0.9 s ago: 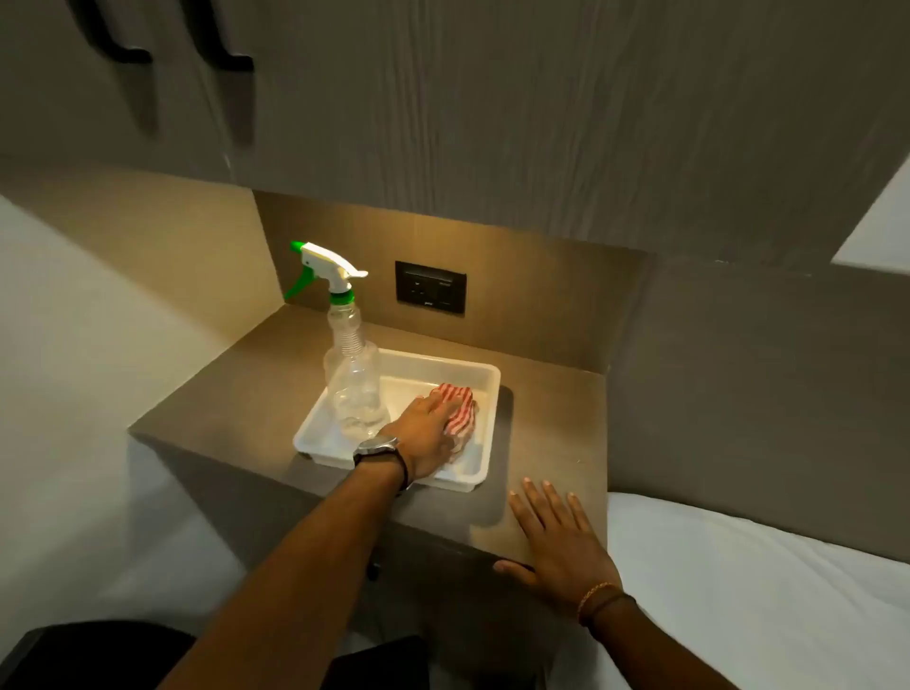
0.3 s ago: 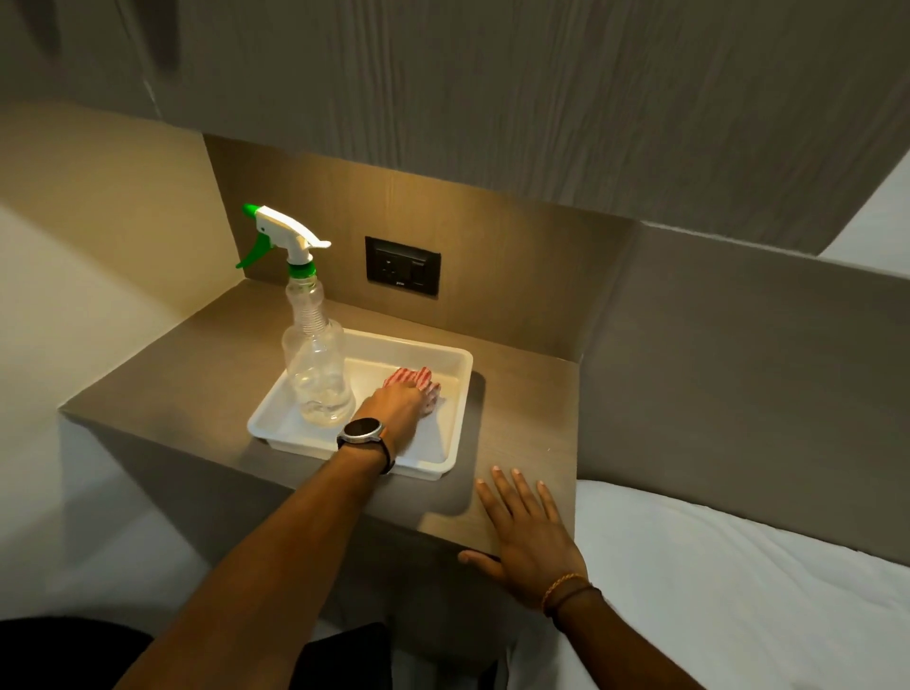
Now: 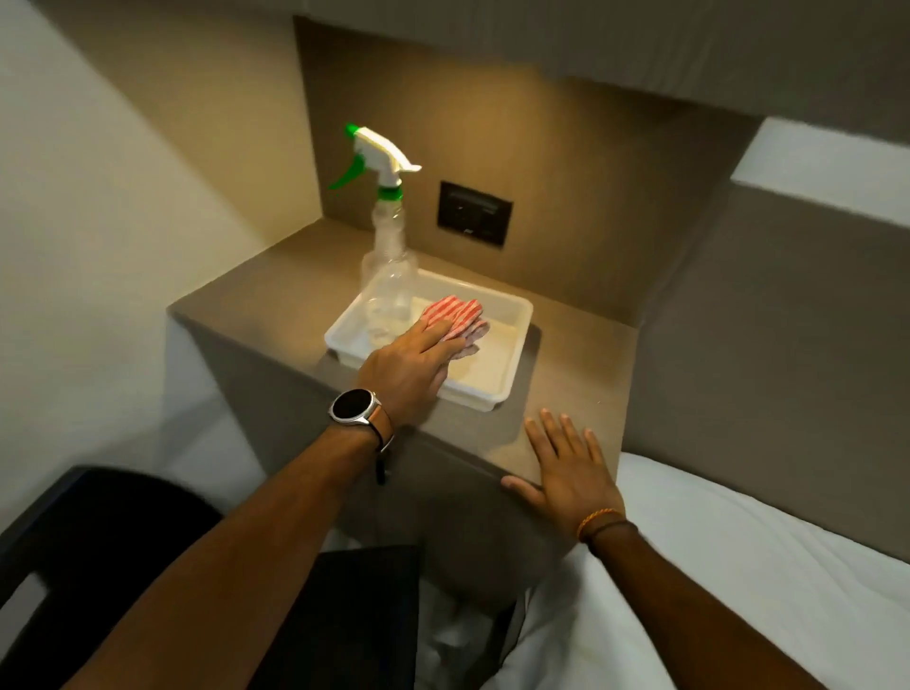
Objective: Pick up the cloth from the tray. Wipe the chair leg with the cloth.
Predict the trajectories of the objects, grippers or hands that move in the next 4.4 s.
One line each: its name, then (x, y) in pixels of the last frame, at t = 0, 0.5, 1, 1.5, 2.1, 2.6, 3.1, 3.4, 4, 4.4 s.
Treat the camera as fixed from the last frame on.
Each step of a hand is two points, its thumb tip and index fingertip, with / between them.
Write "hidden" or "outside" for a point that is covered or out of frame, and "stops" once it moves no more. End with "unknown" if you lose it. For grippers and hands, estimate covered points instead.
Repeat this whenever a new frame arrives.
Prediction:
red and white checkered cloth: (455, 320) outside outside outside outside outside outside outside outside outside
left hand: (440, 364)/(461, 338) outside outside outside outside outside outside outside outside outside
right hand: (508, 472)/(532, 419) (385, 660)/(375, 601) outside outside stops

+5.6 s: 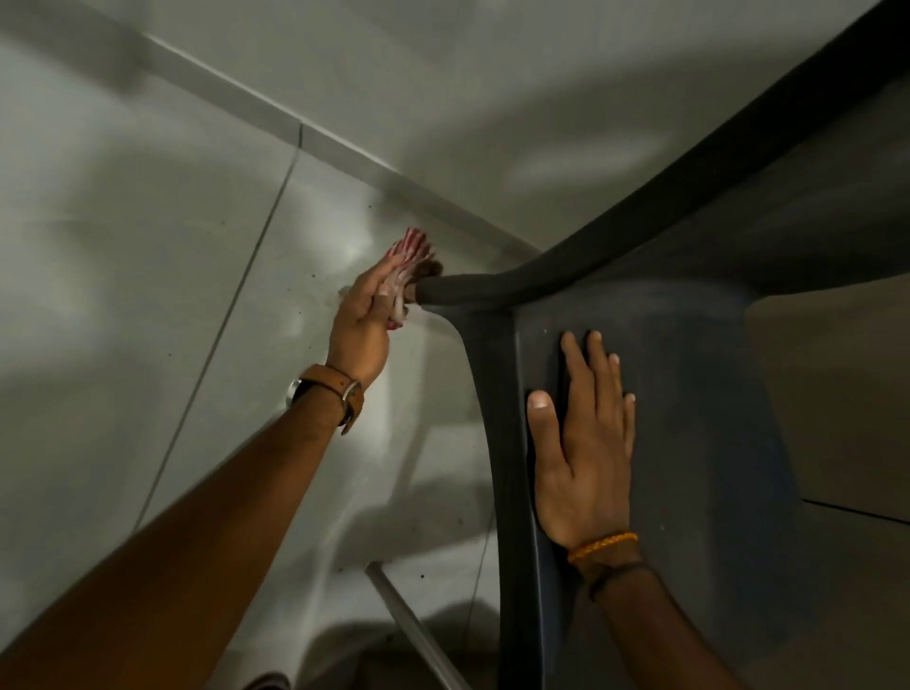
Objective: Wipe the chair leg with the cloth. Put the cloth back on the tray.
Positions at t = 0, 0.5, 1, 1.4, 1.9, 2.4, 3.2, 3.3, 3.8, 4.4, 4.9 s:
red and white checkered cloth: (407, 269) (390, 269) (360, 272) (423, 252) (360, 276) (416, 255) (345, 173) (338, 86) hidden hidden hidden
left hand: (387, 289)/(399, 262) (389, 263)/(407, 258) (368, 266)/(380, 272) (406, 289)/(419, 252) (359, 276)/(363, 276) (406, 284)/(418, 254) (317, 183)/(330, 153) (276, 99)/(307, 64) unknown
right hand: (547, 394)/(572, 337) (544, 392)/(568, 331) (544, 395)/(570, 332) (538, 391)/(561, 329) (542, 395)/(568, 333) (542, 392)/(566, 333) (549, 399)/(589, 345) (574, 415)/(624, 343) unknown

